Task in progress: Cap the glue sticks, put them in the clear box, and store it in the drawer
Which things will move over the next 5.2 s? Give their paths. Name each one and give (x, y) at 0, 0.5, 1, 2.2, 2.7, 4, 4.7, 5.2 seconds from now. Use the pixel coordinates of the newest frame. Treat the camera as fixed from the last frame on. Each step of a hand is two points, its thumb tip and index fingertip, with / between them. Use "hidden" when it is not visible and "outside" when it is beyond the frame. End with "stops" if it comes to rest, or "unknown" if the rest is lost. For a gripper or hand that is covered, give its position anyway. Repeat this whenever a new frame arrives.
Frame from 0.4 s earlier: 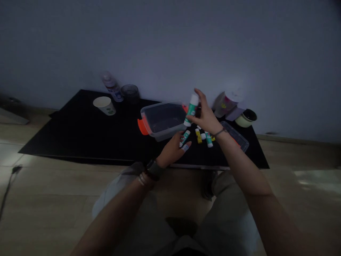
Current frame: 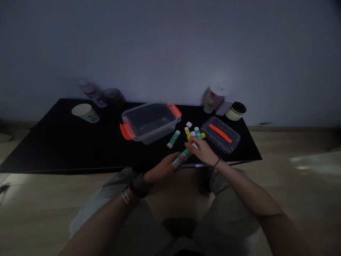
green glue stick: (182, 157) (183, 157) (178, 142) (180, 134) stops
white glue stick cap: (193, 146) hidden hidden (199, 123) stops
clear box with orange latches: (151, 122) (151, 122) (151, 122) (142, 120) stops
left hand: (187, 156)/(185, 163) (183, 159)/(180, 164) (177, 149)/(173, 144) (171, 139)/(174, 132) (170, 144)/(172, 139) (148, 117)/(152, 142) (162, 125)/(162, 140) (166, 123)/(165, 137)

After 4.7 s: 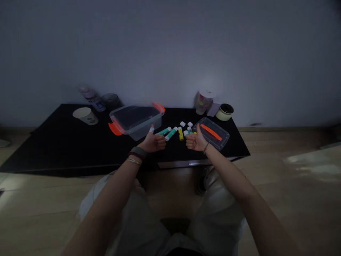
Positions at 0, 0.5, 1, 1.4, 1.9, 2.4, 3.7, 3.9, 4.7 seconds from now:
green glue stick: (190, 131) (190, 131) (190, 131) (189, 128) (167, 132) (167, 136) (169, 146) (170, 145) (172, 144)
white glue stick cap: (186, 133) (186, 133) (186, 133) (186, 133) (185, 132) (185, 130) (179, 142) (180, 140) (181, 139)
left hand: (155, 125)/(155, 138) (159, 123)/(158, 136) (167, 129)/(166, 140) (169, 130)/(171, 139) (171, 131)/(172, 133) (174, 133)/(173, 139) (177, 140)/(180, 152) (178, 139)/(178, 150) (180, 138)/(180, 149)
right hand: (196, 124)/(194, 138) (190, 122)/(191, 137) (189, 139)/(195, 138) (189, 133)/(195, 139) (182, 132)/(182, 131) (181, 133)/(184, 130) (178, 135)/(183, 145) (178, 133)/(180, 144) (179, 133)/(181, 139)

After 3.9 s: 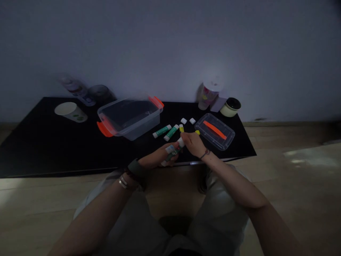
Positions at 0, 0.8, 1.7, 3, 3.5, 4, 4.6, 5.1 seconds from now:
green glue stick: (171, 154) (173, 153) (176, 151) hidden (128, 126) (128, 134) (126, 132) (126, 132)
white glue stick cap: (181, 142) (183, 143) hidden hidden hidden hidden (122, 124) (122, 124)
left hand: (179, 143)/(180, 153) (182, 142)/(181, 154) (182, 150)/(178, 147) unknown
right hand: (179, 134)/(182, 145) (181, 135)/(182, 141) (178, 137)/(181, 143) (181, 141)/(186, 141) (180, 144)/(185, 144) (183, 144)/(187, 144) (184, 134)/(184, 132) (168, 137)/(166, 136)

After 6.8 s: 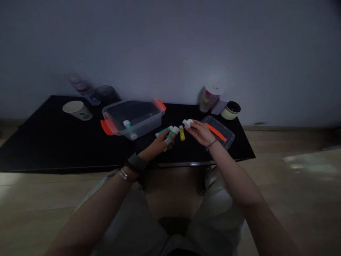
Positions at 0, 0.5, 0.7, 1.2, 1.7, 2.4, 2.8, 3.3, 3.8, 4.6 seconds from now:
green glue stick: (171, 137) (173, 140) (173, 140) (174, 143) (177, 148) (177, 145) (179, 148) (175, 149) (177, 147) (159, 123)
white glue stick cap: (188, 124) (185, 128) (188, 127) (181, 137) (184, 142) (181, 140) (185, 142) (182, 141) (182, 140) (162, 115)
left hand: (178, 134)/(175, 136) (178, 139)/(179, 138) (178, 137)/(179, 138) (180, 143)/(176, 149) (184, 147)/(181, 153) (179, 147)/(177, 143) (185, 146)/(184, 152) (181, 143)/(181, 151) (181, 147)/(179, 149) (161, 125)/(159, 120)
right hand: (189, 121)/(190, 120) (184, 131)/(184, 125) (186, 132)/(185, 123) (180, 138)/(180, 134) (182, 136)/(187, 143) (178, 132)/(184, 143) (183, 134)/(182, 139) (181, 135)/(183, 141) (179, 133)/(183, 141) (181, 133)/(179, 127)

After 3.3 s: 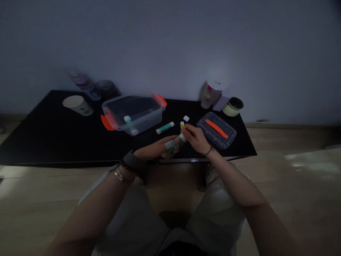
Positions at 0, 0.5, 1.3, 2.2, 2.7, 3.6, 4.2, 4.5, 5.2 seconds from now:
green glue stick: (165, 128) (165, 128) (165, 128) (165, 128) (165, 128) (167, 124) (158, 131) (160, 132) (163, 138)
green glue stick: (175, 144) (178, 142) (159, 118) (135, 124) stops
white glue stick cap: (186, 119) (186, 119) (186, 119) (186, 119) (186, 119) (186, 119) (187, 116) (179, 113) (172, 127)
white glue stick cap: (183, 137) (183, 136) (162, 110) hidden hidden (131, 116) stops
left hand: (182, 138)/(182, 147) (182, 142)/(180, 144) (162, 120)/(159, 115) (138, 119)/(132, 117) (150, 114)/(152, 110) (165, 130)/(167, 123) (172, 127)/(170, 130) (173, 126)/(174, 129) (172, 129)/(175, 136)
right hand: (181, 130)/(183, 137) (180, 129)/(184, 136) (182, 128)/(179, 122) (181, 135)/(180, 129) (188, 130)/(188, 126) (191, 122)/(190, 118) (188, 120)/(187, 117) (182, 110)/(183, 112) (178, 126)/(177, 123)

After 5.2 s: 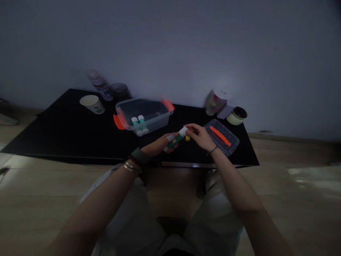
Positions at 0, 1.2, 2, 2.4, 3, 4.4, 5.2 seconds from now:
green glue stick: (176, 139) (182, 141) (185, 148) (185, 151) (184, 149) (183, 136) (195, 123)
white glue stick cap: (183, 131) (186, 135) (197, 143) (194, 146) (194, 144) (193, 128) (204, 115)
clear box with orange latches: (143, 116) (143, 116) (143, 116) (143, 116) (143, 116) (143, 116) (150, 119)
left hand: (179, 133)/(181, 140) (184, 143)/(182, 137) (191, 150)/(189, 152) (188, 154)/(187, 149) (190, 149)/(187, 154) (180, 137)/(181, 127) (138, 134)/(144, 130)
right hand: (185, 130)/(184, 127) (186, 129)/(186, 139) (199, 126)/(180, 125) (194, 127)/(174, 126) (193, 129)/(178, 136) (189, 127)/(189, 128) (202, 112)/(204, 114)

